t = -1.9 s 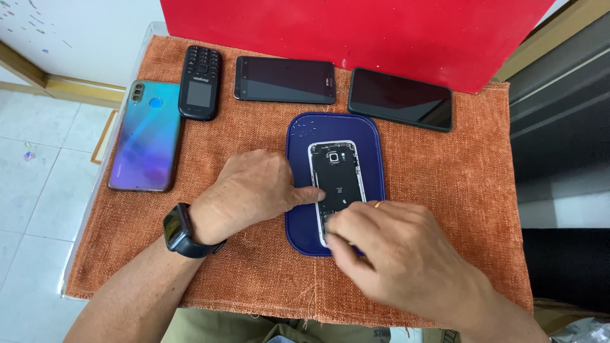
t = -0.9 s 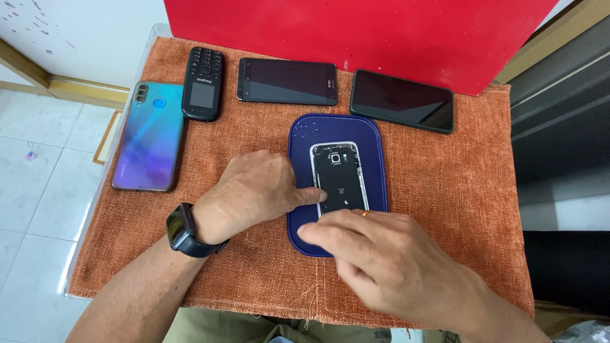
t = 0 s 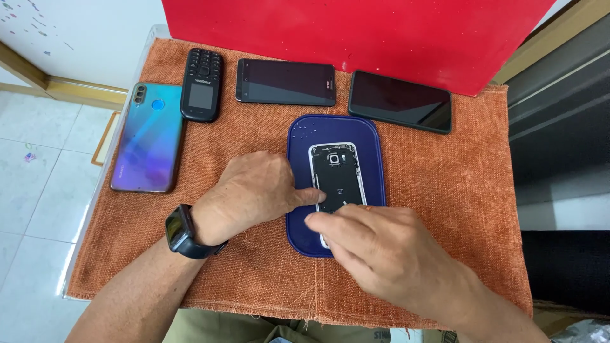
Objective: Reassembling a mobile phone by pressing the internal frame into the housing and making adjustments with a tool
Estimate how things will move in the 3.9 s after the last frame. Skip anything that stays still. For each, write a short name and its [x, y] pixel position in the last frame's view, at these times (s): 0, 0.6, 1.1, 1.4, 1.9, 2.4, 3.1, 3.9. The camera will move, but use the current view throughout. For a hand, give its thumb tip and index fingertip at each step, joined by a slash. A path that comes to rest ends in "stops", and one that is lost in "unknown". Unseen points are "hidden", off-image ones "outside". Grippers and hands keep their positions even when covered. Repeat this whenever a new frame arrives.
left hand: [327, 195]/[277, 198] [325, 195]/[276, 203] [327, 197]/[275, 203] [327, 195]/[276, 200] [328, 195]/[278, 209] [321, 195]/[275, 200] [316, 186]/[269, 218] [328, 192]/[270, 198]
right hand: [326, 230]/[313, 219] [327, 235]/[312, 226] [333, 231]/[312, 223] [340, 236]/[310, 232] [333, 227]/[311, 220] [322, 233]/[317, 224] [337, 220]/[327, 202] [333, 227]/[317, 219]

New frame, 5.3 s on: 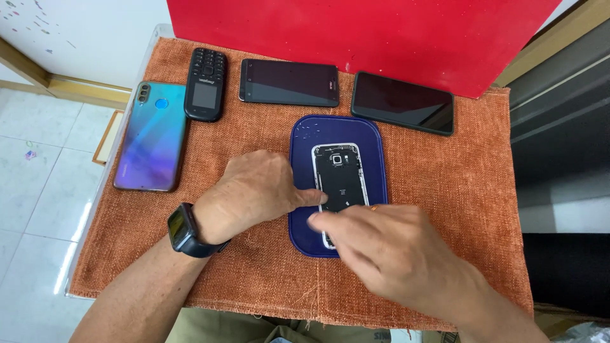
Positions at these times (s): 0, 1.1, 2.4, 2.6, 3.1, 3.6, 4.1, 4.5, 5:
right hand: [334, 229]/[316, 220] [344, 232]/[312, 218] [334, 245]/[309, 234] [337, 242]/[309, 229] [329, 231]/[314, 222] [335, 231]/[310, 219] [339, 240]/[304, 231] [331, 235]/[308, 224] [342, 229]/[317, 223]

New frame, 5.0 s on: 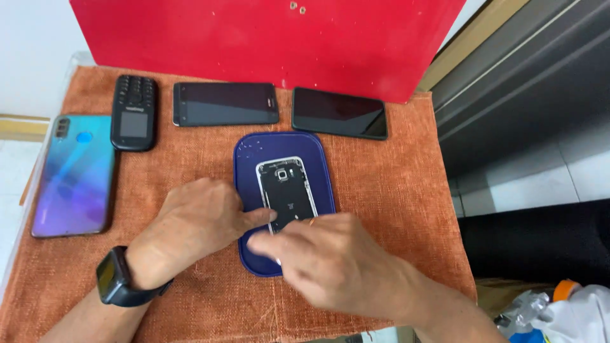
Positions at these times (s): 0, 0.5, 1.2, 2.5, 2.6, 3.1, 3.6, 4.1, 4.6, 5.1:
left hand: [275, 214]/[221, 223] [278, 214]/[229, 218] [278, 214]/[230, 220] [275, 213]/[227, 222] [275, 213]/[228, 222] [276, 214]/[227, 221] [276, 212]/[226, 225] [276, 213]/[227, 221] [267, 222]/[266, 177] [272, 179]/[267, 189]
right hand: [286, 246]/[257, 245] [276, 256]/[252, 249] [287, 246]/[251, 245] [296, 251]/[251, 238] [272, 256]/[251, 240] [283, 244]/[252, 233] [288, 249]/[251, 239] [292, 246]/[251, 238] [313, 179]/[308, 145] [321, 172]/[322, 138]

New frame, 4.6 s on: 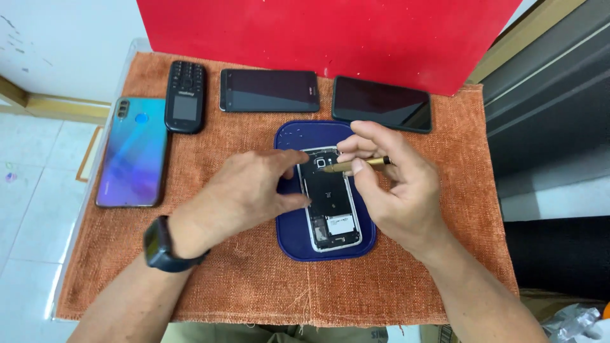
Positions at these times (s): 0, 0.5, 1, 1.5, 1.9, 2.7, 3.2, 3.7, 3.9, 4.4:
small gold and black precision screwdriver: [356, 164] [366, 158] [375, 181] [383, 211] [369, 235] [365, 234] [362, 234] hidden hidden hidden
left hand: [305, 203]/[305, 160] [312, 162]/[306, 172] [274, 111]/[248, 143] [314, 199]/[274, 206] [309, 198]/[269, 206] [310, 198]/[266, 206] [315, 198]/[274, 206] [313, 200]/[270, 209] stops
right hand: [357, 162]/[354, 127] [367, 155]/[370, 121] [365, 167]/[360, 139] [348, 215]/[353, 197] [326, 222]/[337, 214] [328, 226]/[352, 228] [330, 226]/[339, 222] [338, 236]/[322, 234] [332, 232]/[317, 229] [340, 235]/[323, 235]

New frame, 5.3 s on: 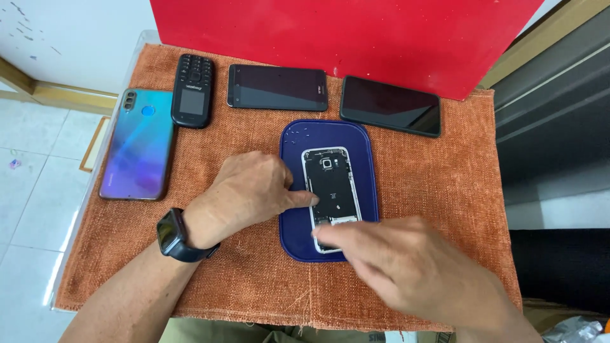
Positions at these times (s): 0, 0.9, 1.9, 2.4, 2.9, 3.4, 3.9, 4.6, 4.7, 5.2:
right hand: [347, 252]/[320, 233] [339, 233]/[323, 229] [346, 239]/[328, 240] [337, 230]/[334, 224] [347, 249]/[326, 247] [339, 229]/[338, 222] [347, 236]/[327, 222] [340, 234]/[332, 225] [344, 237]/[327, 230] [338, 235]/[330, 220]

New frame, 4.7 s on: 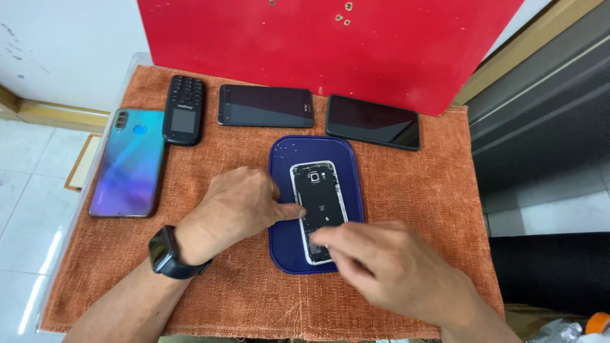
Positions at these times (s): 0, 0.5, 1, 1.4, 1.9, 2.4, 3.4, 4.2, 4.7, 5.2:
left hand: [305, 211]/[270, 219] [308, 214]/[273, 221] [311, 214]/[274, 223] [311, 216]/[288, 217] [310, 217]/[301, 206] [309, 219]/[313, 187] [317, 232]/[318, 208] [313, 231]/[319, 208] [311, 230]/[320, 206] [311, 222]/[317, 199]
right hand: [332, 247]/[316, 241] [327, 245]/[319, 231] [329, 256]/[314, 255] [330, 256]/[316, 252] [324, 247]/[319, 239] [326, 262]/[311, 256] [329, 257]/[316, 250] [329, 249]/[318, 236] [333, 262]/[312, 254] [330, 254]/[321, 235]

